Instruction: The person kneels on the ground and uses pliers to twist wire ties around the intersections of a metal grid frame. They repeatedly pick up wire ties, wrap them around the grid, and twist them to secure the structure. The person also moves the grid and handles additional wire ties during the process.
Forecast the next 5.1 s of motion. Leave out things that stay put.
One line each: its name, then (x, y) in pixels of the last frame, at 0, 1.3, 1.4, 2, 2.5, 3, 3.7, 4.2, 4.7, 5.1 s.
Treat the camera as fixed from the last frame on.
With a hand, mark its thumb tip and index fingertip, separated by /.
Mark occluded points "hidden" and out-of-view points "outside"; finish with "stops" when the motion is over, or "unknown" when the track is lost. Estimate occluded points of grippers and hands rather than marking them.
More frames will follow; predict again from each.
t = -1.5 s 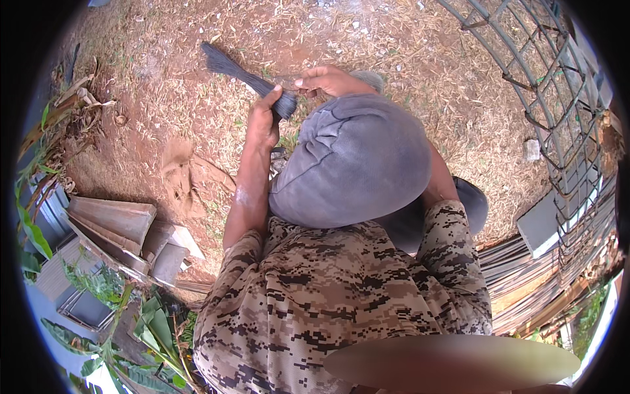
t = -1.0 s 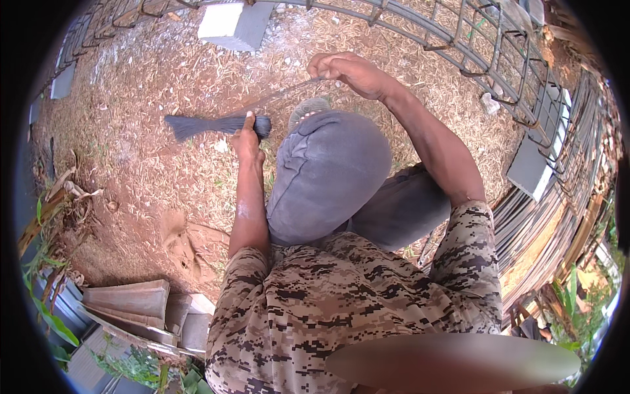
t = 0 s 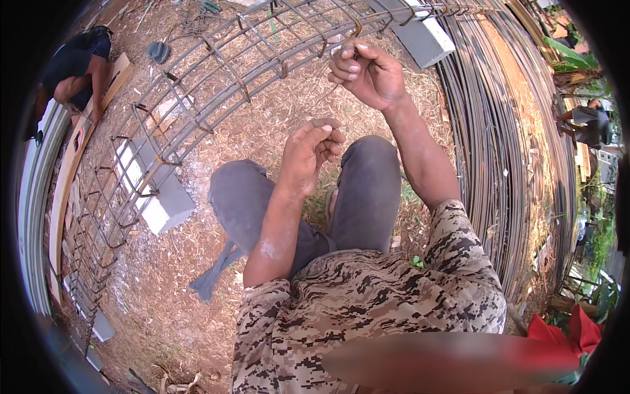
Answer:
thin tie wire strands: (333, 94) (196, 219) (197, 217) (198, 207) (188, 215) (194, 210) (199, 209) (203, 191) (210, 165) (207, 166)
left hand: (320, 122)/(335, 119) (170, 248)/(172, 224) (169, 252)/(169, 229) (175, 228)/(172, 209) (163, 245)/(163, 229) (170, 234)/(169, 219) (184, 224)/(195, 215) (199, 205)/(184, 201) (206, 193)/(202, 190) (203, 192)/(200, 188)
right hand: (363, 45)/(349, 57) (224, 187)/(222, 185) (224, 194)/(223, 193) (213, 199)/(210, 198) (215, 197)/(205, 182) (218, 197)/(215, 195) (222, 195)/(220, 196) (212, 174)/(204, 162) (226, 136)/(222, 134) (223, 150)/(216, 138)

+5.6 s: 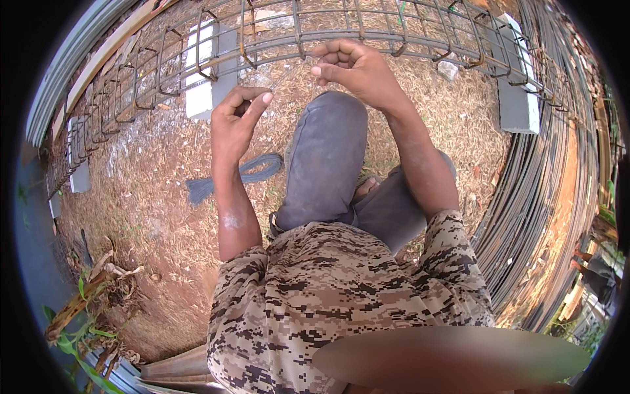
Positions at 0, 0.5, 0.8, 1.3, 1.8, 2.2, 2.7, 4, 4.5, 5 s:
thin tie wire strands: (291, 77) (284, 71) (235, 141) (427, 92) (445, 113) (442, 110) (507, 106) hidden hidden hidden
left hand: (268, 97)/(266, 94) (272, 102)/(271, 101) (247, 140)/(242, 144) (417, 22)/(461, 49) (442, 40)/(447, 64) (442, 45)/(446, 67) (500, 111)/(484, 133) unknown
right hand: (316, 70)/(313, 56) (347, 20)/(325, 49) unknown

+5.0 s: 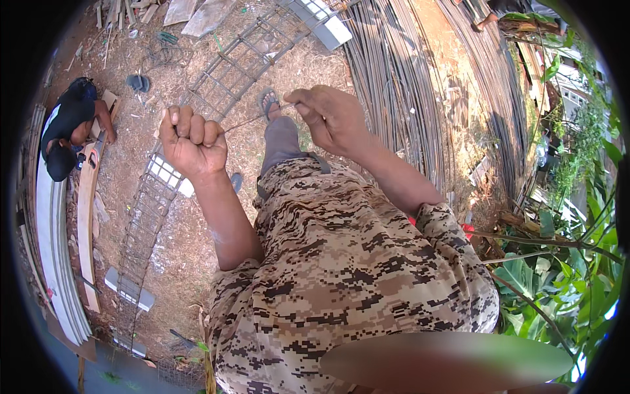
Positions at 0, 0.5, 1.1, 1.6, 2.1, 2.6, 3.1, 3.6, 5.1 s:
thin tie wire strands: (241, 123) (241, 44) (185, 70) (193, 33) (145, 111) (113, 189) (92, 102) (119, 146) (184, 232)
left hand: (159, 112)/(171, 121) (161, 45)/(171, 50) (92, 103)/(105, 96) (124, 60)/(138, 72) (63, 136)/(73, 132) (60, 247)/(71, 236) unknown
right hand: (301, 116)/(296, 100) (287, 35)/(290, 26) (257, 66)/(242, 49) (246, 51)/(240, 48) (234, 122)/(207, 127) (183, 123)/(167, 127) (230, 116)/(227, 103) (275, 93)/(263, 92) (230, 203)/(229, 190)

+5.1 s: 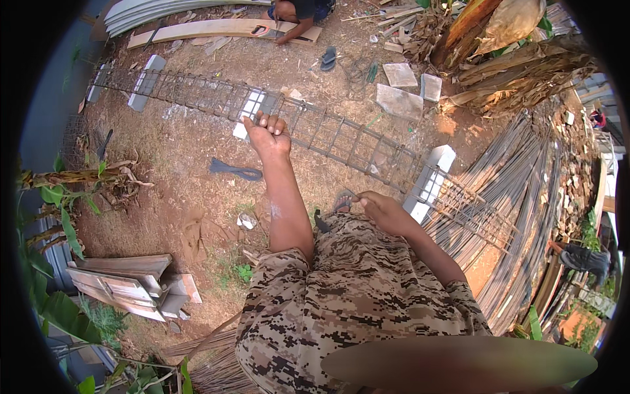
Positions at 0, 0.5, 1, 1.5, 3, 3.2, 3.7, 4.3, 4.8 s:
thin tie wire strands: (300, 158) (344, 173) (377, 159) (355, 151) (408, 185) (414, 175) (365, 170) (437, 188) (433, 193)
left hand: (243, 117)/(258, 115) (316, 102)/(328, 123) (325, 103)/(332, 128) (302, 93)/(326, 106) (376, 109)/(387, 137) (384, 115)/(390, 142) (309, 96)/(321, 116) (418, 126)/(428, 144) (423, 123)/(430, 147)
right hand: (365, 204)/(357, 198) (368, 208)/(364, 200) (420, 161)/(413, 150) (385, 200)/(382, 186) (431, 218)/(422, 202) (449, 173)/(448, 164) (416, 229)/(407, 218) (447, 217)/(448, 204) (451, 211)/(449, 203)

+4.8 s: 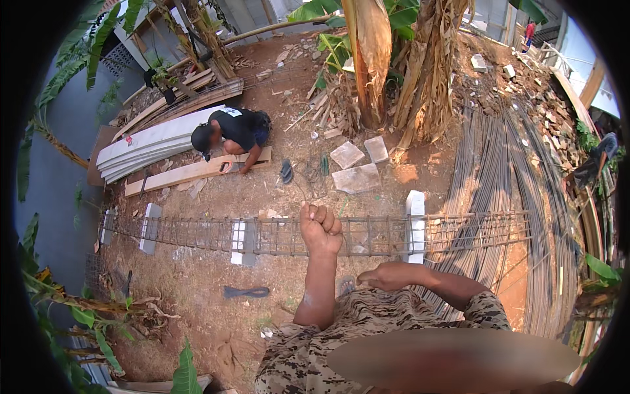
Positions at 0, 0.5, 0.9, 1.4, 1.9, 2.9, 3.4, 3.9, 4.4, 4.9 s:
thin tie wire strands: (343, 246) (337, 222) (349, 226) (334, 231) (314, 221) (365, 217) (356, 226) (410, 244) (468, 231) (527, 223)
left hand: (301, 203)/(312, 216) (290, 204)/(298, 218) (303, 204)/(311, 218) (280, 206)/(289, 222) (264, 183)/(273, 193) (340, 161)/(351, 172) (331, 165)/(333, 182) (397, 193)/(401, 211) (458, 175)/(458, 192) (523, 215)/(520, 227)
right hand: (375, 251)/(376, 245) (368, 244)/(357, 232) (392, 211)/(390, 198) (381, 230)/(382, 225) (371, 274)/(370, 267) (380, 274)/(376, 266) (382, 295)/(386, 292) (411, 271)/(411, 267) (476, 299)/(469, 299) (539, 253)/(540, 251)

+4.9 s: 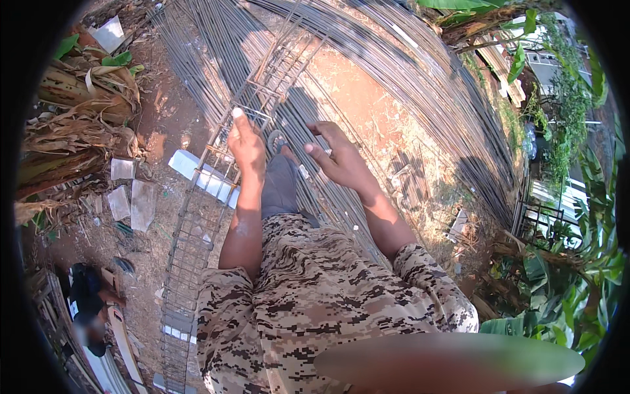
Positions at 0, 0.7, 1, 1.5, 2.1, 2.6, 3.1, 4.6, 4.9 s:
thin tie wire strands: (254, 113) (259, 126) (259, 175) (285, 153) (325, 186) (328, 186) (327, 183) (319, 183) (317, 187)
long steel rebar rod: (290, 25) (290, 25) (290, 25) (290, 25) (348, 17) (348, 12) outside (353, 7) outside
left hand: (235, 116)/(249, 132) (254, 136)/(247, 156) (256, 186)/(260, 206) (287, 172)/(291, 183) (322, 184)/(323, 200) (321, 185)/(331, 202) (320, 178)/(331, 197) (311, 180)/(323, 198) (310, 186)/(321, 201)
right hand: (308, 149)/(313, 125) (385, 33)/(384, 35) (327, 57)/(325, 61) (322, 49)/(334, 54) (332, 50)/(334, 47) (336, 46)/(340, 38) (350, 21)/(356, 15) (344, 20)/(330, 11) (335, 12)/(334, 8)

